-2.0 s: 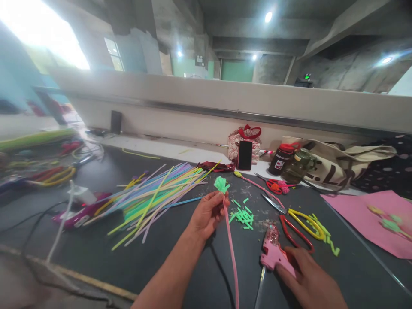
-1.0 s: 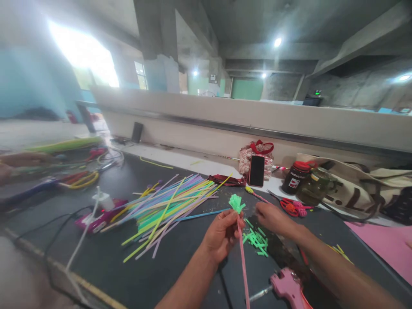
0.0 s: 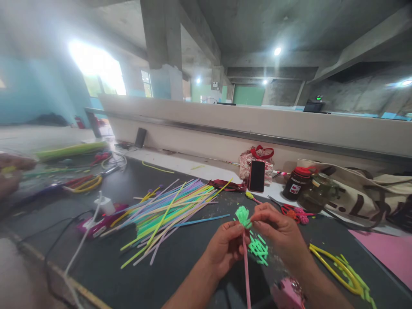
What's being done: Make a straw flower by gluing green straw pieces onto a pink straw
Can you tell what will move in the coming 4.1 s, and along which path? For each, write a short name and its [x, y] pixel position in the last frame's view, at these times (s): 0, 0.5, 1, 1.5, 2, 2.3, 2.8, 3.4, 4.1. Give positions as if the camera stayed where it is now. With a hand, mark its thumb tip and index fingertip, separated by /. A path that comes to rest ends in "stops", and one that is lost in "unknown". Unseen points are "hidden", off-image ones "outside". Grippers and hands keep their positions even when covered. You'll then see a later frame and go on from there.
left hand: [244, 226]/[246, 231] [246, 229]/[247, 231] [248, 228]/[247, 233] [246, 228]/[245, 232] [250, 232]/[250, 235] [252, 233]/[250, 237] [248, 231]/[249, 241] [248, 227]/[247, 237] [249, 236]/[246, 241]
right hand: [255, 224]/[252, 225] [252, 224]/[250, 226] [249, 222]/[248, 223] [258, 225]/[258, 214] [246, 232]/[247, 229] [248, 232]/[248, 231] [250, 229]/[245, 230] [249, 231]/[244, 227] [255, 224]/[249, 214]

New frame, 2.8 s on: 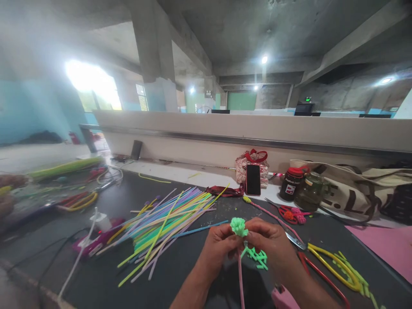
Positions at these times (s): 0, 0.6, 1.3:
right hand: [244, 233]/[240, 234] [243, 235]/[239, 232] [250, 227]/[244, 219]

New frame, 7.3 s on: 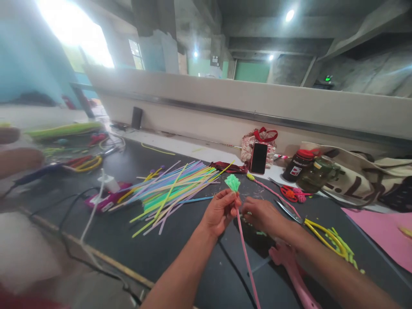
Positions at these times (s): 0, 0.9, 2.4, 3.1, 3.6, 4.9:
pink straw with green flower head: [238, 216] [245, 217] [246, 217] [248, 221] [245, 225] [244, 216]
left hand: [236, 195]/[236, 196] [246, 202]/[245, 204] [249, 201]/[246, 209] [252, 207]/[251, 212] [254, 211]/[250, 217] [249, 203]/[245, 207]
right hand: [247, 215]/[245, 218] [259, 198]/[258, 198] [256, 199]/[252, 199] [249, 209]/[249, 206] [252, 214]/[252, 205] [254, 203]/[250, 200]

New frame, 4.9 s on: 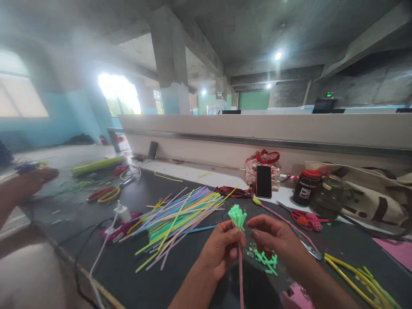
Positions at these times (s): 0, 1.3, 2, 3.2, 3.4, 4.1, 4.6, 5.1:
pink straw with green flower head: [240, 247] [248, 266] [244, 262] [241, 257] [242, 257] [241, 258] [240, 254] [241, 261]
left hand: [244, 232]/[241, 237] [259, 251]/[257, 255] [256, 244]/[249, 250] [251, 239]/[245, 246] [252, 239]/[246, 245] [252, 239]/[246, 245] [249, 236]/[248, 241] [251, 247]/[250, 250]
right hand: [251, 232]/[248, 228] [260, 249]/[248, 217] [257, 240]/[248, 218] [258, 230]/[259, 231] [258, 229]/[260, 234] [258, 231]/[259, 236] [256, 240]/[251, 225] [251, 250]/[251, 240]

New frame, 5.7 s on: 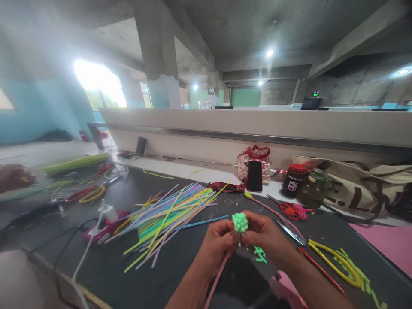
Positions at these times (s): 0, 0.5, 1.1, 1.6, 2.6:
pink straw with green flower head: [229, 252] [241, 256] [249, 264] [248, 261] [236, 254]
left hand: [241, 234]/[239, 240] [252, 243]/[247, 245] [252, 246]/[256, 256] [253, 245]/[251, 252] [242, 233]/[242, 239]
right hand: [241, 242]/[238, 229] [253, 217]/[247, 217] [254, 226]/[249, 228] [254, 219]/[246, 218] [265, 217]/[269, 226]

